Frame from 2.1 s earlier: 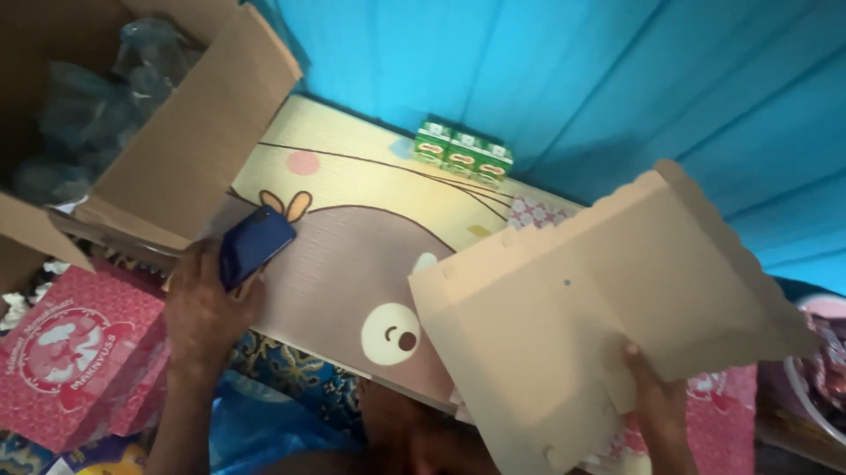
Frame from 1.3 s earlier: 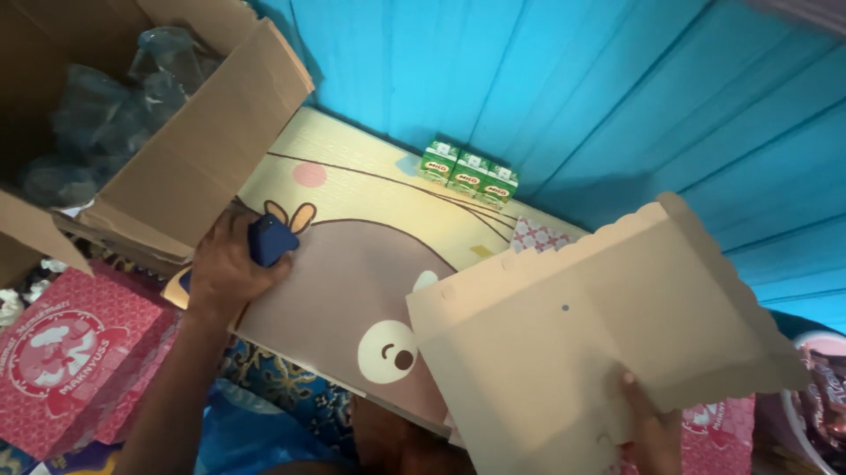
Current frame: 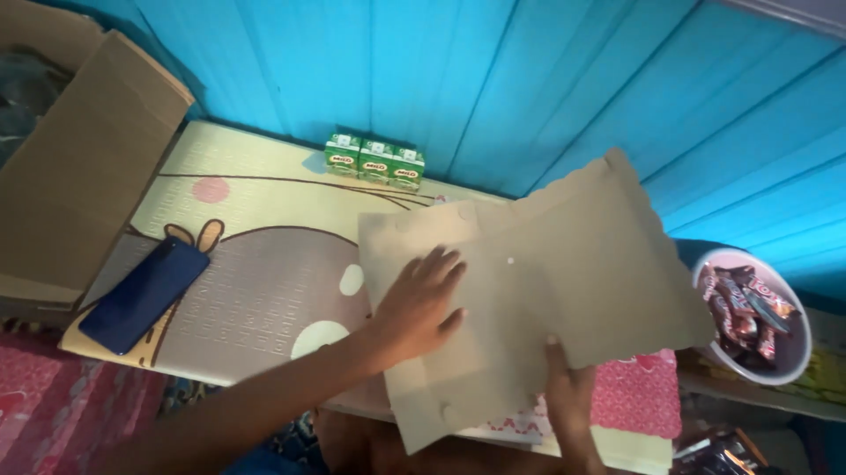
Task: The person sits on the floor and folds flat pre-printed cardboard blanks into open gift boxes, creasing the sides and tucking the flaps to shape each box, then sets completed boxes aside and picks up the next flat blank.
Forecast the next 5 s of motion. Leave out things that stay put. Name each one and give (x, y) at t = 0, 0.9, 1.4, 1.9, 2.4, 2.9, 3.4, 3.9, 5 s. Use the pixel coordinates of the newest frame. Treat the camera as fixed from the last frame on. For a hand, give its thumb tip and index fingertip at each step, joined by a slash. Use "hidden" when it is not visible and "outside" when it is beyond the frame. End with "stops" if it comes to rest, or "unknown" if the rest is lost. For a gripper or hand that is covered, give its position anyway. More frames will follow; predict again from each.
pink-printed cardboard box blank: (516, 303) (463, 310) (501, 311) (499, 309) (489, 311) (500, 310) (502, 310) (496, 311) (487, 312)
left hand: (461, 311)/(463, 264) (483, 306)/(488, 258) (493, 312)/(473, 245) (491, 317)/(471, 247) (488, 336)/(474, 244) (496, 352)/(479, 257) (496, 357)/(477, 272) (495, 377)/(487, 290) (492, 384)/(482, 288)
right hand: (553, 346)/(550, 334) (495, 370)/(520, 321) (544, 354)/(542, 341) (543, 354)/(544, 348) (524, 356)/(528, 334) (530, 359)/(532, 347) (530, 359)/(534, 349) (524, 363)/(527, 352) (517, 370)/(516, 377)

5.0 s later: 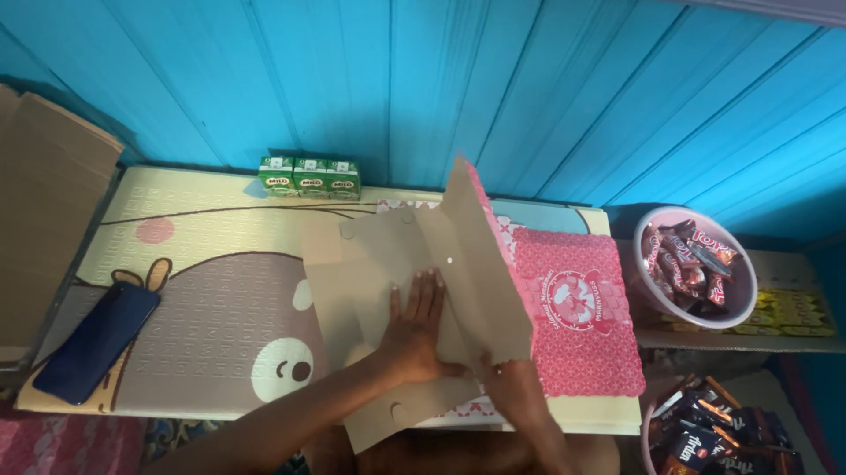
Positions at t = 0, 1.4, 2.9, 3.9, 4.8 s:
left hand: (464, 375)/(439, 283) (455, 347)/(423, 256) (425, 360)/(424, 270) (331, 268)/(292, 226) (362, 294)/(349, 254)
right hand: (485, 357)/(487, 364) (493, 341)/(504, 325) unknown

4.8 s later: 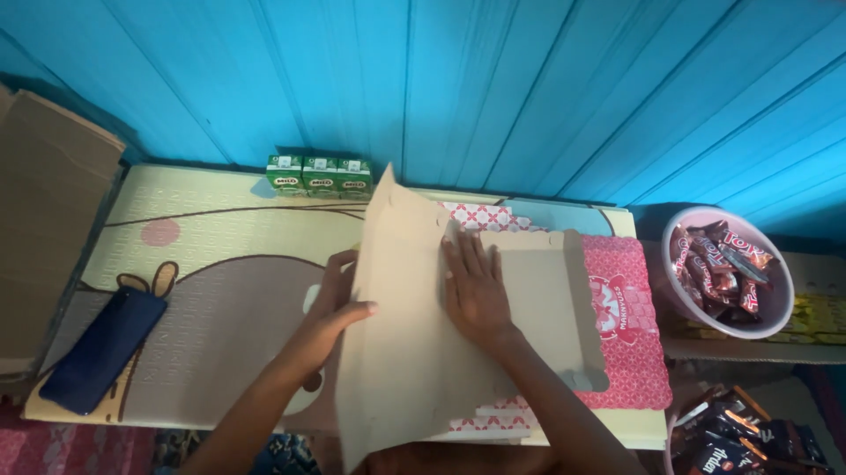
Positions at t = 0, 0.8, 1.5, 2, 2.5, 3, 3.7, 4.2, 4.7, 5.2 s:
pink-printed cardboard box blank: (456, 319) (478, 322) (489, 321) (484, 317) (477, 308) (484, 303) (477, 295) (474, 297) (481, 303) (492, 307)
left hand: (369, 306)/(357, 261) (481, 297)/(435, 234) (484, 358)/(426, 276) (469, 351)/(439, 263) (457, 371)/(418, 282) (473, 378)/(437, 282) (470, 381)/(434, 286) (447, 380)/(418, 292) (500, 435)/(424, 306) (513, 425)/(467, 296)
right hand: (449, 275)/(442, 241) (447, 285)/(442, 242) (430, 291)/(445, 241) (430, 297)/(444, 252) (433, 288)/(448, 242) (432, 303)/(449, 255) (433, 309)/(450, 263) (447, 308)/(448, 266) (438, 328)/(459, 274) (422, 363)/(445, 302)

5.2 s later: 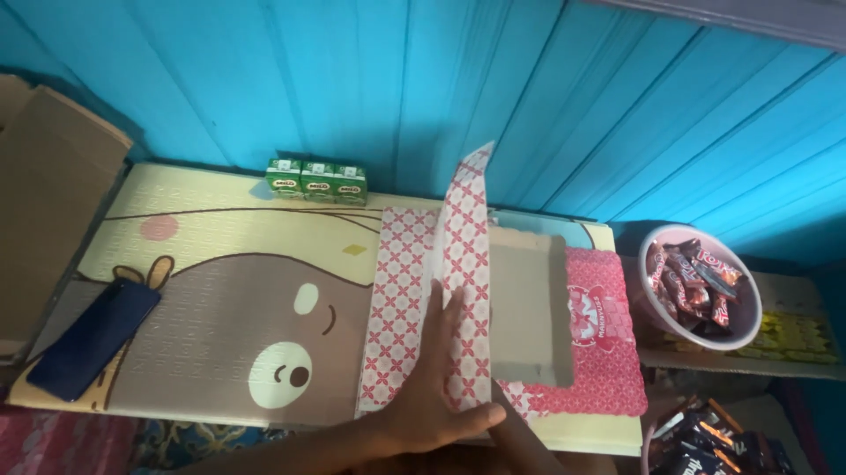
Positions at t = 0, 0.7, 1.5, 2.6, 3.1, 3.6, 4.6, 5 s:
pink-printed cardboard box blank: (482, 303) (398, 321) (400, 352) (410, 324) (410, 321) (411, 326) (416, 320) (420, 323)
left hand: (499, 413)/(459, 292) (348, 242)/(371, 233) (395, 275)/(404, 271) (379, 246)/(386, 248) (338, 247)/(343, 248) (343, 275)/(349, 269) (335, 296)/(354, 265) (334, 300)/(355, 270)
right hand: (413, 359)/(438, 302) (415, 336)/(416, 304) (409, 325)/(429, 277) (408, 304)/(417, 272) (409, 306)/(418, 275) (392, 311)/(400, 282) (369, 322)/(367, 298) (371, 325)/(371, 304)

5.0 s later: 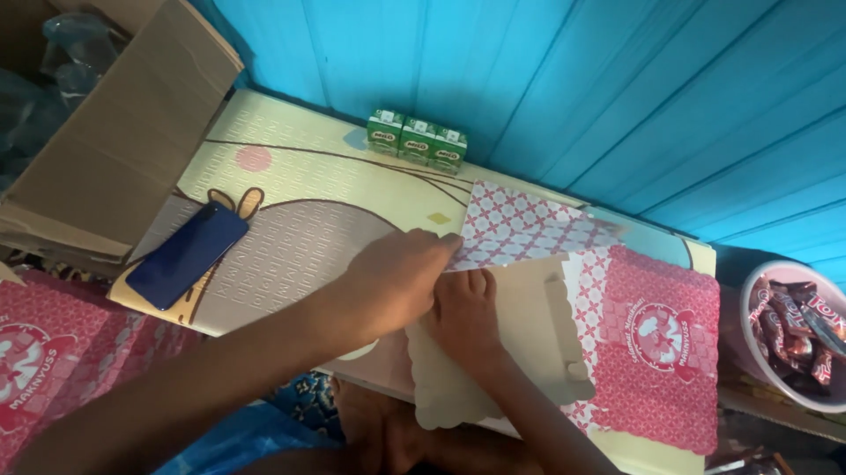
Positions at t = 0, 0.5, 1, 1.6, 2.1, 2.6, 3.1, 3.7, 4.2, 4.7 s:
left hand: (423, 275)/(446, 248) (420, 249)/(447, 222) (434, 251)/(467, 221) (460, 246)/(497, 212) (467, 281)/(502, 252) (456, 257)/(469, 245) (465, 280)/(478, 267) (431, 272)/(480, 236) (440, 295)/(476, 250) (457, 285)/(450, 272)
right hand: (433, 303)/(436, 282) (456, 297)/(467, 261) (453, 298)/(464, 266) (500, 275)/(522, 251) (498, 287)/(522, 265) (494, 281)/(506, 260) (483, 292)/(500, 274) (491, 283)/(515, 254) (488, 287)/(503, 275) (459, 292)/(469, 293)

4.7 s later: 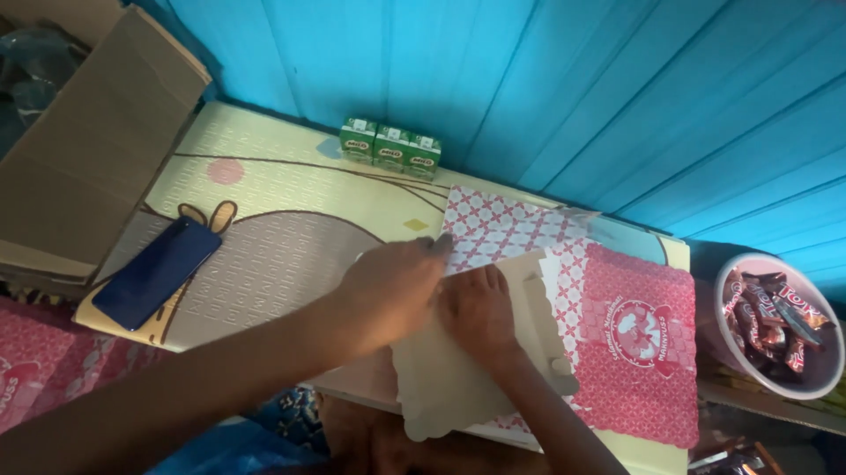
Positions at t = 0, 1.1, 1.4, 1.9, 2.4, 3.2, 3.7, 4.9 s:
pink-printed cardboard box blank: (476, 322) (472, 328) (463, 322) (464, 317) (487, 314) (537, 349) (539, 352) (517, 337)
left hand: (434, 293)/(428, 279) (421, 308)/(438, 274) (426, 305)/(463, 246) (423, 275)/(457, 231) (406, 251)/(421, 249) (409, 348)/(406, 301) (503, 366)/(529, 301) (518, 317)/(531, 278)
right hand: (442, 298)/(452, 298) (456, 303)/(464, 279) (476, 293)/(489, 273) (478, 279)/(499, 259) (530, 345)/(562, 301) (636, 459)/(664, 443) (684, 454)/(699, 428) (524, 420)/(532, 406)

